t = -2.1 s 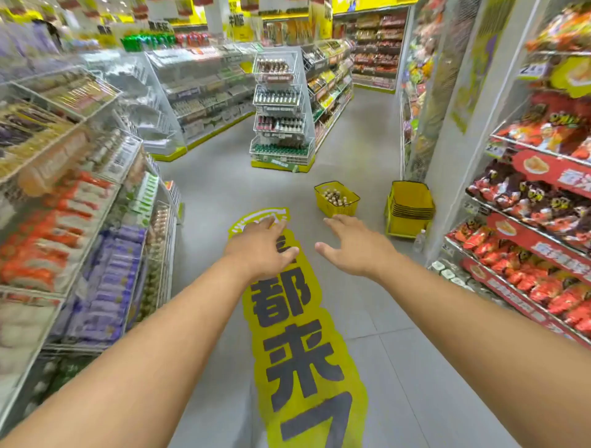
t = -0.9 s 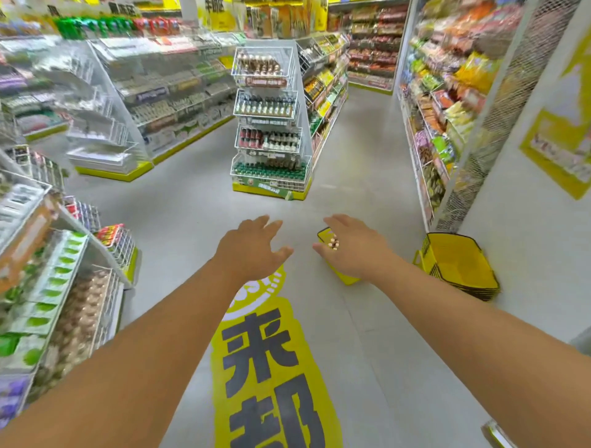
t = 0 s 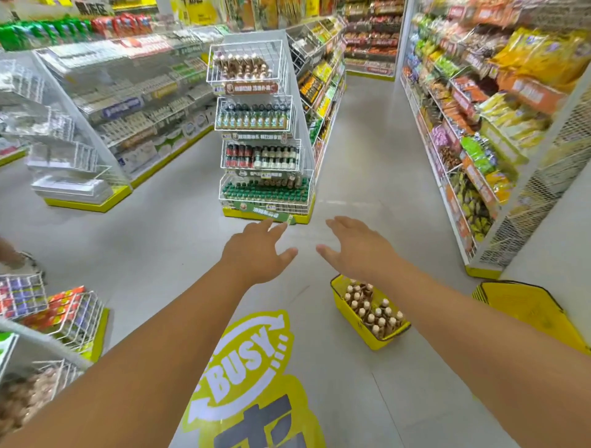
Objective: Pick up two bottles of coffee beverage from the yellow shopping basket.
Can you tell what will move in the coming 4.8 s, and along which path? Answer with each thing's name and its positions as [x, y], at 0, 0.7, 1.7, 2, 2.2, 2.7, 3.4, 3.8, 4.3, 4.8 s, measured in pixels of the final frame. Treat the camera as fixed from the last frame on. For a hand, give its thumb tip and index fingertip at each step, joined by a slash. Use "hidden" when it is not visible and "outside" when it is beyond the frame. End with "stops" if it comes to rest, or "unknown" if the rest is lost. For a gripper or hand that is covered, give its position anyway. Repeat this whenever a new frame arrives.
brown Nescafe coffee bottle: hidden hidden [361, 281] [361, 281] [361, 281] [361, 281] [361, 281] [362, 284] [364, 278] [374, 239]
brown Nescafe coffee bottle: hidden hidden [367, 286] [367, 286] [367, 286] [367, 286] [367, 286] [368, 289] [371, 287] [384, 250]
left hand: [295, 242]/[284, 215] [275, 156]/[275, 142] [344, 170]/[347, 161] [353, 190]/[358, 182] [355, 208]/[360, 201] [360, 251]/[363, 244] [363, 279]/[366, 272] [362, 284]/[365, 281] [365, 279]/[367, 277] [374, 242]/[378, 237]
right hand: [318, 240]/[328, 214] [295, 163]/[307, 151] [351, 178]/[364, 176] [359, 197]/[372, 195] [363, 212]/[375, 212] [368, 254]/[377, 256] [365, 279]/[375, 281] [365, 288]/[372, 288] [368, 286]/[372, 285] [380, 250]/[385, 249]

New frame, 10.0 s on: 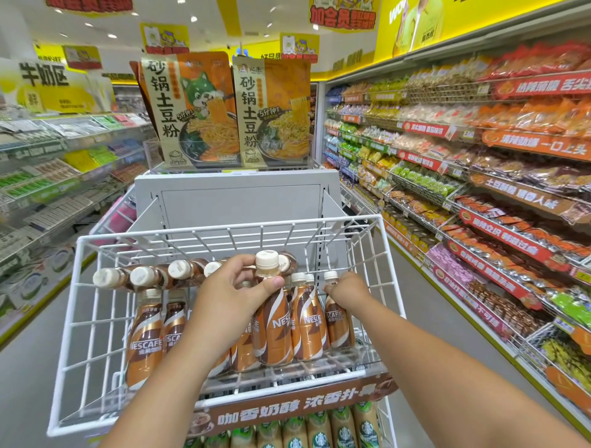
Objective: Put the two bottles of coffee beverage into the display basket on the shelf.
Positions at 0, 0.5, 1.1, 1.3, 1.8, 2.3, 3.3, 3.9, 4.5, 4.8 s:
brown Nescafe coffee bottle: [272, 311] [279, 310] [296, 305] [318, 298] [340, 306] [331, 313] [330, 305] stops
left hand: [281, 279]/[268, 262] [288, 277]/[276, 261] [286, 280]/[269, 251] [272, 303]/[255, 259] [266, 331]/[250, 286] [265, 331]/[246, 290] [261, 331]/[244, 290] [265, 356]/[249, 306] outside/[320, 422] outside
right hand: [325, 285]/[337, 288] [315, 290]/[322, 274] [286, 322]/[298, 297] [306, 311]/[323, 291] [329, 311]/[348, 303] [320, 318]/[341, 314] [302, 328]/[316, 282] [290, 352]/[308, 301] outside/[435, 427] outside

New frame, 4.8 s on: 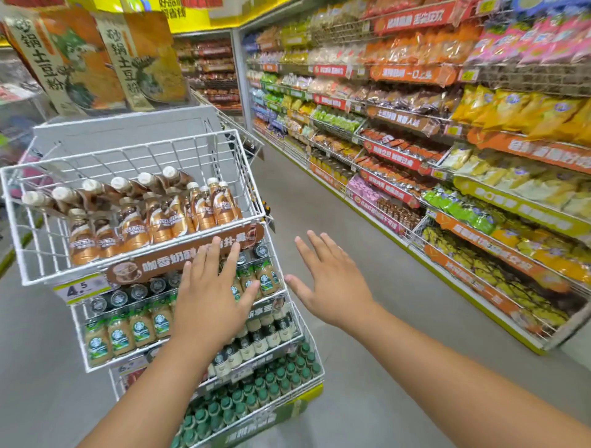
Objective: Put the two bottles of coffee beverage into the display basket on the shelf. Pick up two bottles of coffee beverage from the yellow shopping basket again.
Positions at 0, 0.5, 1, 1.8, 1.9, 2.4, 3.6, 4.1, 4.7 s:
left hand: [260, 278]/[236, 239] [363, 329]/[345, 274] outside outside outside outside outside outside outside
right hand: [290, 273]/[302, 234] [404, 347]/[430, 304] outside outside outside outside outside outside outside

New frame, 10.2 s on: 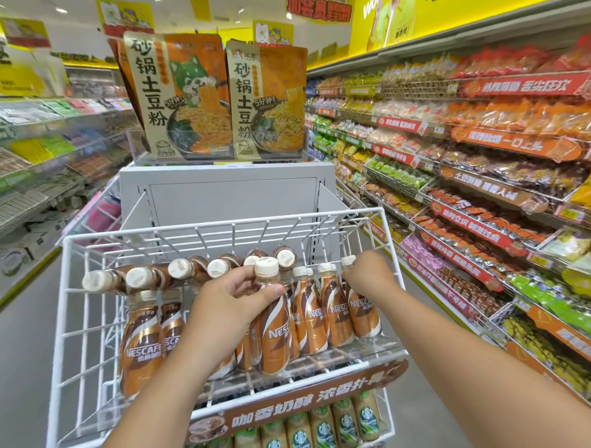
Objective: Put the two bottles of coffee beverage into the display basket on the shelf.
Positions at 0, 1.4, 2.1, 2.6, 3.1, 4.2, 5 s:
brown Nescafe coffee bottle: [272, 319] [287, 310] [341, 298] [356, 304] [356, 304] [362, 305] [362, 305]
left hand: [281, 288]/[277, 271] [294, 275]/[286, 261] [261, 339]/[236, 298] [263, 344]/[240, 295] [258, 344]/[238, 295] [260, 399]/[234, 330] unknown
right hand: [352, 272]/[357, 276] [272, 327]/[285, 296] [327, 302]/[345, 294] [340, 306]/[359, 311] [341, 306]/[359, 313] [283, 383]/[299, 313] outside

